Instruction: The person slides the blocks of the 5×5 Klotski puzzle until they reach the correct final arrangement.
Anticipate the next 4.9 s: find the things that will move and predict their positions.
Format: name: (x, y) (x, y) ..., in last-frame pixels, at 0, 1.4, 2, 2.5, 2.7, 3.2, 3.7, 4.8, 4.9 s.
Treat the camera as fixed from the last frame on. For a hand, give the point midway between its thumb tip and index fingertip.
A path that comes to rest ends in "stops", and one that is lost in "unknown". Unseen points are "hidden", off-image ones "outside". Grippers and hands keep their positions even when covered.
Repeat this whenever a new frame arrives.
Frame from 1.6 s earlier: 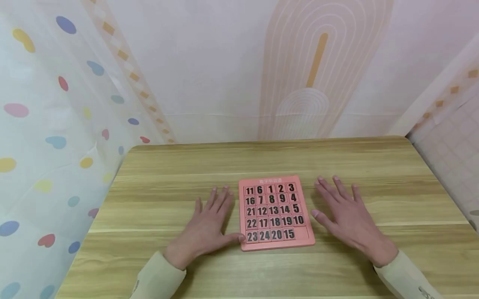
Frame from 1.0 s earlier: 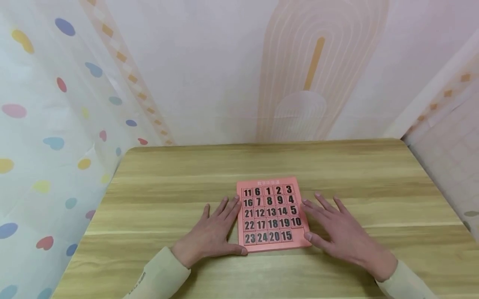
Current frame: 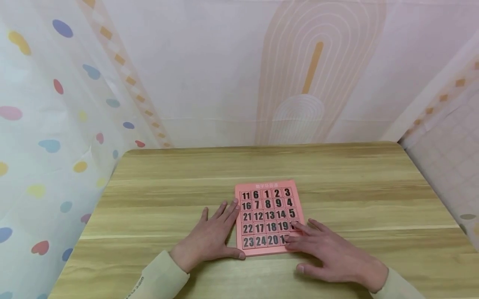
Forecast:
pink number 15 tile: (284, 240) (297, 239) (297, 239) hidden hidden hidden hidden (297, 238) (297, 238)
right hand: (279, 255) (292, 253) (292, 253) (281, 251) (276, 257) (268, 264) (266, 265) (274, 264) (275, 264)

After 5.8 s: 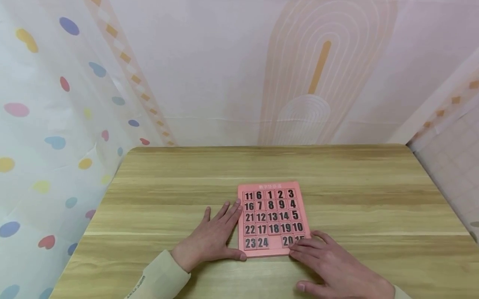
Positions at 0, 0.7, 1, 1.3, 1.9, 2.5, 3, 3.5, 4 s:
pink number 24 tile: (263, 243) (263, 243) (263, 243) (263, 243) (263, 243) (263, 242) (272, 242) (276, 241) (276, 241)
right hand: (280, 266) (280, 269) (274, 267) (269, 267) (260, 268) (254, 267) (264, 265) (267, 265) (263, 265)

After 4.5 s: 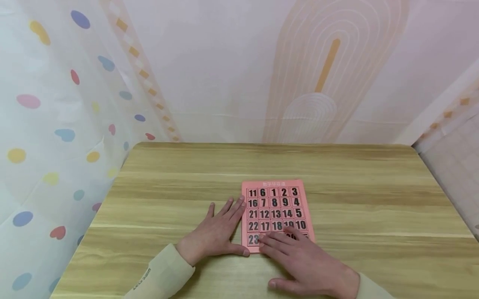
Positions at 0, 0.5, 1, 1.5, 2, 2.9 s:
pink number 23 tile: (254, 239) (254, 239) (259, 240) (264, 240) stops
right hand: (252, 262) (249, 266) (253, 265) (258, 263) (261, 263) (253, 249)

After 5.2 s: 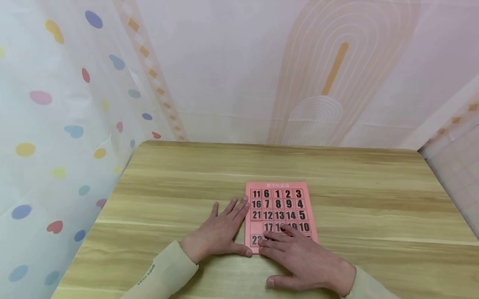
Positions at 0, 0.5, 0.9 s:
right hand: (251, 261) (252, 244) (250, 235)

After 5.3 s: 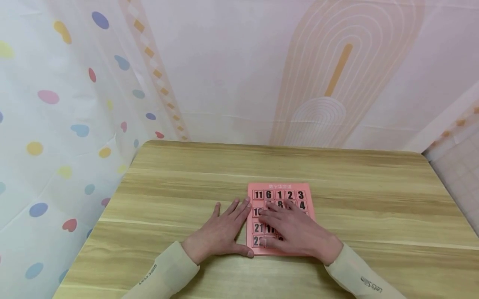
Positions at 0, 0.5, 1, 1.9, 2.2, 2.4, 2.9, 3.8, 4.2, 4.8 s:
pink number 11 tile: (258, 194) (258, 194) (258, 194) (259, 195) (258, 195) (258, 196) (258, 201) (258, 206) stops
right hand: (249, 227) (248, 230) (253, 229) (252, 208) (250, 209) (250, 210) (249, 216) (253, 217) (259, 213) (258, 211)

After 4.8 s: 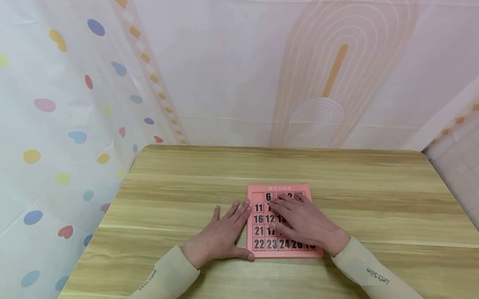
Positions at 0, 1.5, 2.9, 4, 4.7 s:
pink number 6 tile: (268, 197) (258, 197) stops
right hand: (258, 213) (247, 213) (270, 214) (267, 214) (261, 213)

